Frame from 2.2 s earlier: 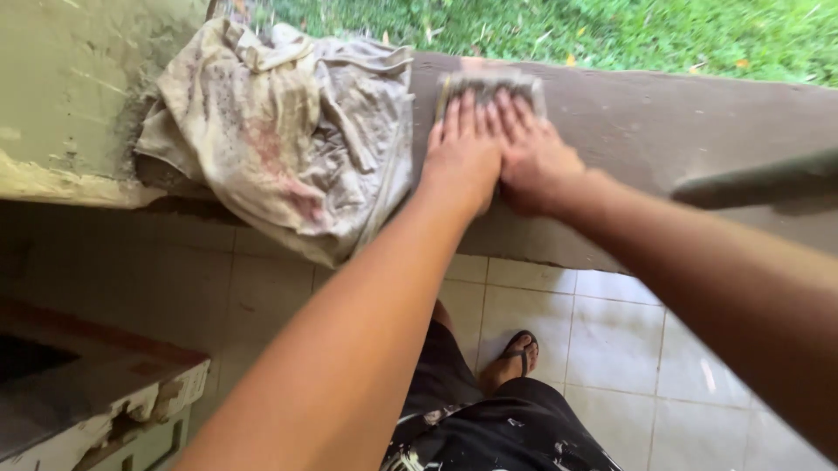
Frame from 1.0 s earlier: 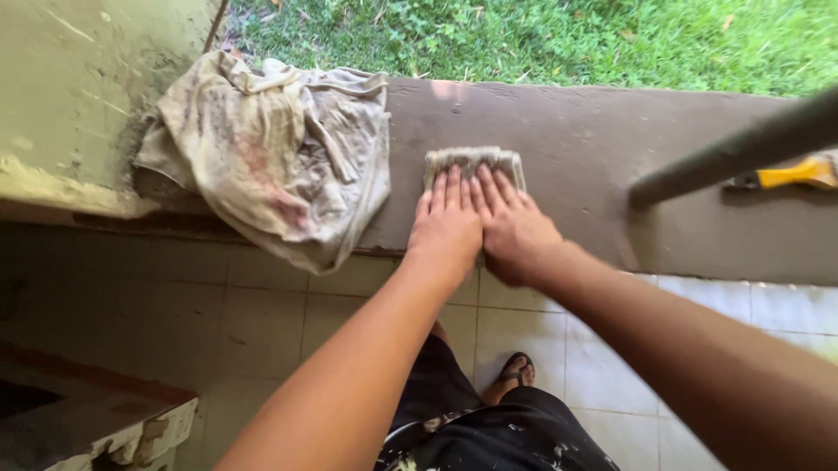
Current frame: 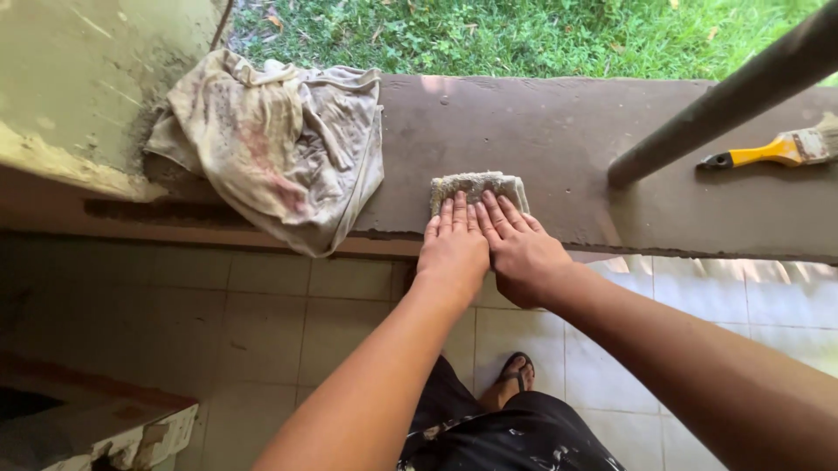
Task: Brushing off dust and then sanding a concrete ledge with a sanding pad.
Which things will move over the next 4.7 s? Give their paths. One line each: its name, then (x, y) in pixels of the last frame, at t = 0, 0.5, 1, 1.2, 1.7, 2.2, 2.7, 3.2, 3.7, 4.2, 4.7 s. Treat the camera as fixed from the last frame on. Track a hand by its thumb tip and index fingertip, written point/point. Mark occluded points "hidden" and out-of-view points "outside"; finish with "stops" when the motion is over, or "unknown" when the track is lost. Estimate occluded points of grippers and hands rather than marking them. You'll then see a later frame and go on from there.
worn gray sanding pad: (479, 205) (447, 109) (468, 160) (484, 202) (457, 136) (455, 127) (483, 196) (452, 93) (484, 183) (469, 149) (450, 106)
left hand: (470, 254)/(470, 201) (436, 156)/(438, 106) (457, 213)/(457, 157) (475, 259)/(474, 198) (450, 176)/(449, 133) (449, 169)/(448, 123) (476, 248)/(475, 191) (451, 131)/(446, 87) (480, 236)/(476, 180) (464, 188)/(459, 145) (445, 145)/(442, 101)
right hand: (501, 264)/(479, 204) (460, 170)/(447, 112) (484, 219)/(466, 158) (504, 261)/(483, 202) (471, 195)/(458, 136) (472, 186)/(456, 128) (504, 254)/(483, 195) (469, 158)/(449, 99) (505, 243)/(486, 182) (484, 206)/(467, 149) (459, 163)/(447, 105)

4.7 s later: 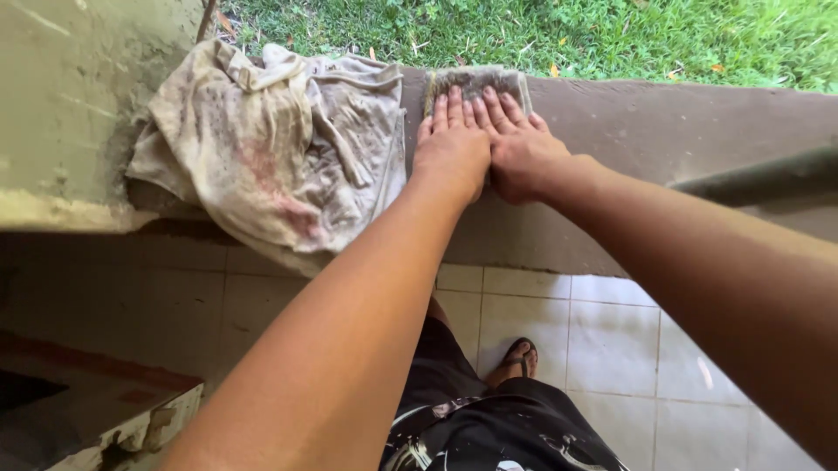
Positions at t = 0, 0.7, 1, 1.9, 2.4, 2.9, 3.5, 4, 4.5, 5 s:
worn gray sanding pad: (478, 106) (505, 197) (480, 114) (512, 216) (477, 90) (511, 203) (486, 124) (490, 122) (516, 221) (478, 96)
left hand: (470, 152)/(469, 99) (503, 235)/(499, 187) (473, 157)/(473, 107) (504, 263)/(504, 210) (467, 138)/(469, 86) (503, 249)/(501, 197) (478, 166)/(477, 119) (482, 168)/(482, 117) (505, 268)/(504, 213) (470, 138)/(470, 91)
right hand: (485, 173)/(474, 104) (522, 260)/(507, 193) (492, 182)/(480, 113) (533, 283)/(513, 219) (484, 168)/(475, 94) (526, 274)/(512, 203) (493, 198)/(487, 124) (493, 196)/(488, 121) (532, 285)/(515, 223) (482, 167)/(477, 95)

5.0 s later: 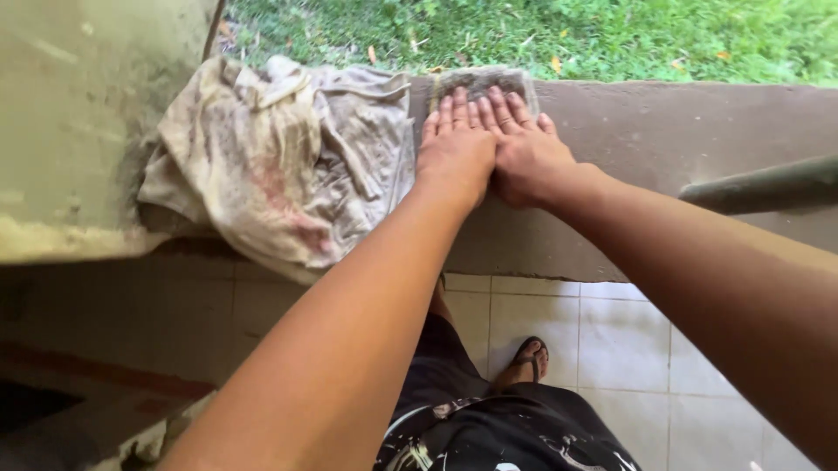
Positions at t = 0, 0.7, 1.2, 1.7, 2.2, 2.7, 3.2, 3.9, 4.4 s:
worn gray sanding pad: (483, 106) (526, 224) (487, 99) (504, 133) (555, 214) (545, 106) (570, 213) (584, 122) (584, 192)
left hand: (476, 149)/(475, 101) (523, 263)/(515, 215) (494, 147)/(476, 98) (508, 172)/(494, 125) (551, 251)/(546, 205) (531, 154)/(536, 104) (557, 258)/(561, 207) (573, 159)/(584, 119) (569, 239)/(581, 187)
right hand: (490, 177)/(482, 105) (547, 288)/(528, 226) (498, 176)/(485, 105) (520, 203)/(505, 130) (566, 280)/(563, 216) (542, 191)/(541, 113) (566, 286)/(571, 215) (575, 200)/(586, 126) (573, 268)/(588, 190)

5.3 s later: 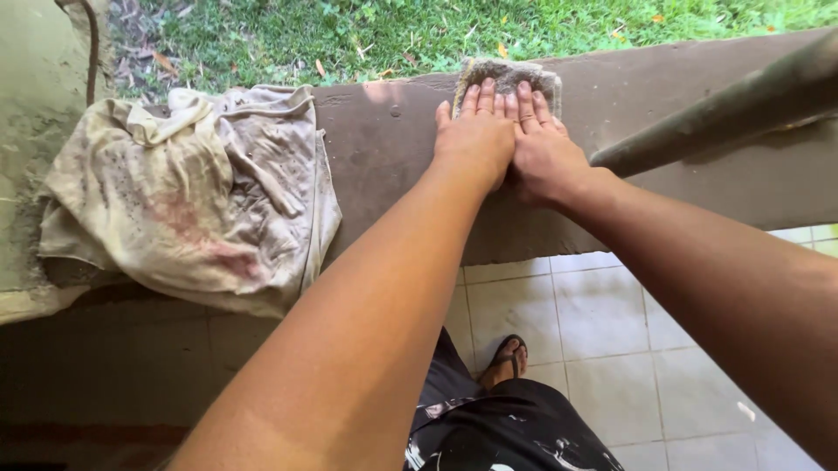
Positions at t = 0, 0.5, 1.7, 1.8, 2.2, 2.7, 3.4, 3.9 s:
worn gray sanding pad: (508, 98) (517, 211) (503, 194) (501, 212) (486, 159) (474, 144) (427, 157) (402, 107)
left hand: (498, 136)/(503, 95) (515, 252)/(514, 208) (496, 232)/(500, 191) (495, 250)/(497, 209) (477, 204)/(479, 161) (465, 185)/(467, 148) (425, 202)/(417, 163) (403, 151)/(396, 112)
right hand: (510, 179)/(510, 100) (532, 275)/(523, 212) (513, 258)/(510, 195) (517, 279)/(507, 214) (501, 219)/(490, 160) (495, 213)/(482, 144) (454, 217)/(428, 160) (425, 179)/(404, 111)

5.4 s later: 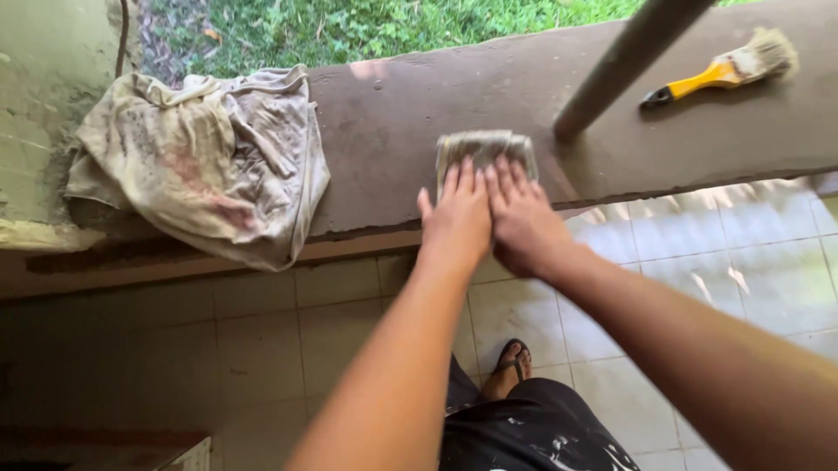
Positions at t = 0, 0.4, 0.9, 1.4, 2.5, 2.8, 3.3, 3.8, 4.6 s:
worn gray sanding pad: (486, 166) (485, 148) (497, 79) (489, 186) (445, 175) (408, 155) (369, 91) (436, 190) (392, 86)
left hand: (480, 213)/(481, 168) (477, 196)/(480, 151) (483, 107)/(493, 76) (479, 228)/(481, 184) (439, 218)/(437, 177) (407, 199)/(400, 158) (374, 129)/(366, 94) (437, 231)/(428, 188) (400, 135)/(384, 87)
right hand: (500, 229)/(493, 168) (495, 210)/(492, 151) (500, 155)/(504, 80) (501, 248)/(494, 187) (463, 234)/(448, 177) (431, 208)/(415, 155) (396, 148)/(376, 92) (467, 245)/(441, 191) (417, 148)/(395, 91)

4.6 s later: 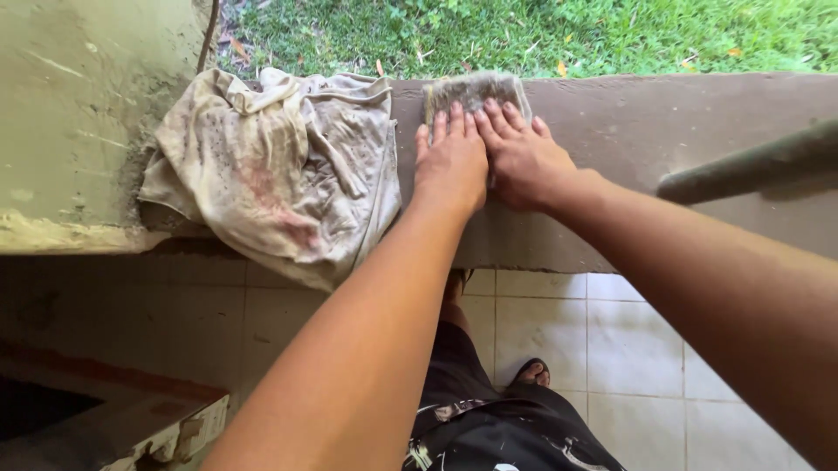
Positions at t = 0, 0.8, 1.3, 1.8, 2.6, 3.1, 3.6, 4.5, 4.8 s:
worn gray sanding pad: (478, 111) (569, 178) (587, 104) (581, 228) (599, 117) (537, 236) (480, 118) (502, 227) (466, 137)
left hand: (477, 166)/(468, 111) (556, 224)/(564, 176) (569, 138)/(583, 99) (566, 270)/(574, 225) (578, 156)/(593, 111) (523, 284)/(531, 233) (466, 172)/(467, 117) (492, 280)/(491, 225) (463, 196)/(456, 139)
right hand: (492, 181)/(480, 116) (569, 246)/(572, 182) (576, 166)/(587, 104) (578, 298)/(589, 231) (591, 188)/(605, 114) (547, 295)/(544, 232) (488, 183)/(479, 117) (522, 282)/(505, 224) (483, 205)/(464, 139)

